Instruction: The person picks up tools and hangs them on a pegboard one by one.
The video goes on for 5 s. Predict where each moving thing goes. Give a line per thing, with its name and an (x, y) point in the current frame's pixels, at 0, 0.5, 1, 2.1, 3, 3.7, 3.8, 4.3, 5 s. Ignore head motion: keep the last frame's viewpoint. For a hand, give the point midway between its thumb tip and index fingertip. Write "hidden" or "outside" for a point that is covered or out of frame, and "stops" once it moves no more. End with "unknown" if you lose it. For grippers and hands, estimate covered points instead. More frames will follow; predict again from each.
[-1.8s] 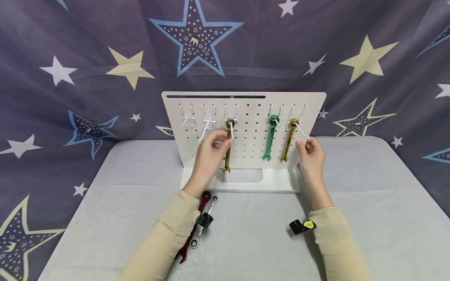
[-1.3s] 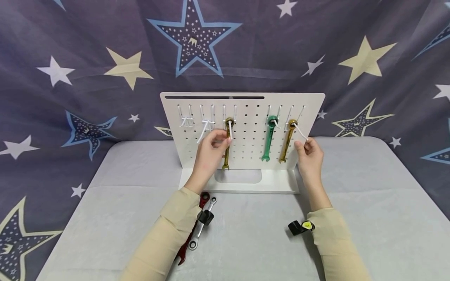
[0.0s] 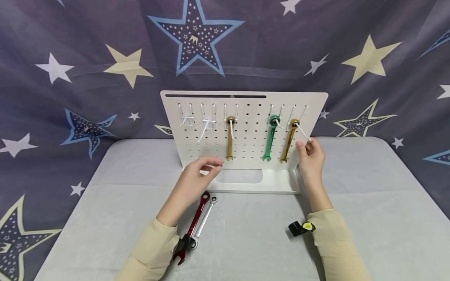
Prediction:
silver double ring wrench: (204, 222) (204, 222) (204, 222) (206, 224) (209, 193) (199, 174) (198, 171) (199, 160) (204, 152)
left hand: (217, 164) (210, 187) (205, 207) (207, 213) (212, 185) (200, 167) (199, 164) (199, 152) (204, 143)

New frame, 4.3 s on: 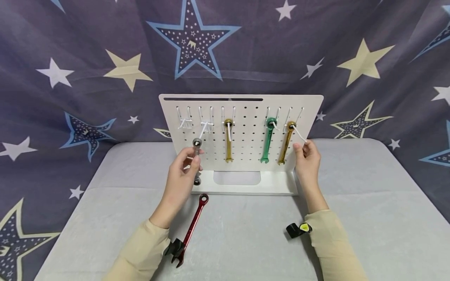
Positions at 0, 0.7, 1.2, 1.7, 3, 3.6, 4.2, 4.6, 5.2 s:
silver double ring wrench: (197, 162) (203, 154) (203, 149) (206, 146) (208, 142) stops
left hand: (197, 155) (202, 146) (203, 140) (206, 136) (203, 141) (202, 157) (198, 191) (195, 206) (192, 212)

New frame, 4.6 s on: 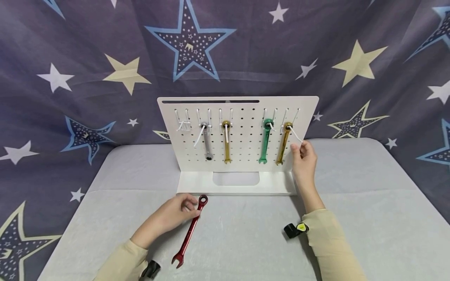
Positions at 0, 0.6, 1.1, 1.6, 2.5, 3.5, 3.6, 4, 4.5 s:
red combination wrench: (191, 229) (187, 227) (184, 226) (180, 223) (172, 208) (178, 185) (178, 183) (179, 173) (179, 163)
left hand: (195, 206) (192, 213) (190, 213) (186, 209) (181, 194) (182, 172) (182, 170) (180, 160) (178, 149)

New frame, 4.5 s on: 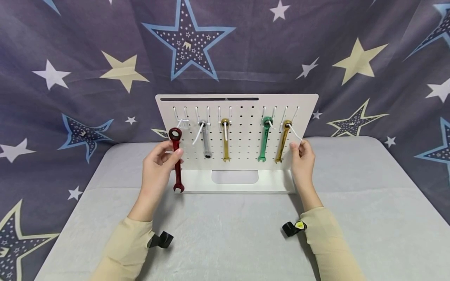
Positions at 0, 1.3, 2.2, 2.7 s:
red combination wrench: (177, 161) (182, 152) (183, 145) (185, 144)
left hand: (177, 147) (180, 139) (181, 137) (181, 149)

